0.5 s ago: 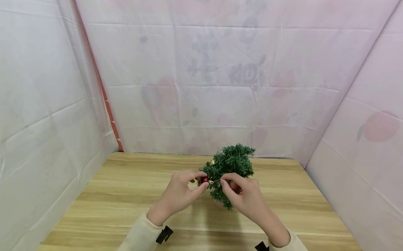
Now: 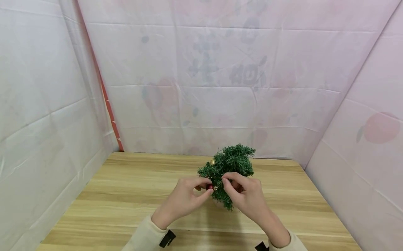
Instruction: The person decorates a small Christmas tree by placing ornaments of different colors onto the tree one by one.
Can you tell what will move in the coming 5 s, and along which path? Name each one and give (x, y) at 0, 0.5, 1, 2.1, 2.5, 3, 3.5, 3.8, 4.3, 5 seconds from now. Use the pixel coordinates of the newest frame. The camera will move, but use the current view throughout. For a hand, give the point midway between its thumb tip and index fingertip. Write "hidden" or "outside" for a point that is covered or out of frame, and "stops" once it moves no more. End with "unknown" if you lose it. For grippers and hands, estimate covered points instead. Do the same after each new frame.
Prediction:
red ball ornament: (210, 188) (216, 192) (219, 195) (225, 203) (226, 202) (227, 197) (229, 194) (229, 195) stops
left hand: (218, 191) (226, 195) (230, 199) (229, 194) (229, 191) (228, 185) (229, 183) (230, 185) (230, 187) (230, 189)
right hand: (227, 183) (228, 186) (229, 188) (229, 192) (232, 191) (235, 187) (236, 185) (237, 186) stops

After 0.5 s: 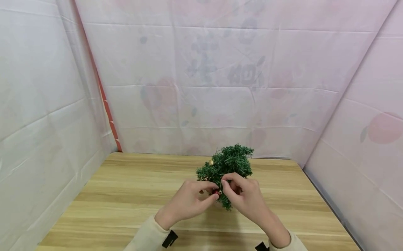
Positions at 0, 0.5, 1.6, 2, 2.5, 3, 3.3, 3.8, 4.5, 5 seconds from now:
red ball ornament: (215, 192) (217, 195) (224, 203) (224, 202) (225, 197) (227, 194) (228, 195) stops
left hand: (224, 195) (229, 199) (228, 194) (228, 191) (227, 185) (228, 183) (229, 185) (228, 187) (229, 189) (224, 188)
right hand: (226, 186) (228, 188) (228, 192) (230, 191) (233, 187) (235, 185) (236, 186) (234, 190) (234, 188) (236, 185)

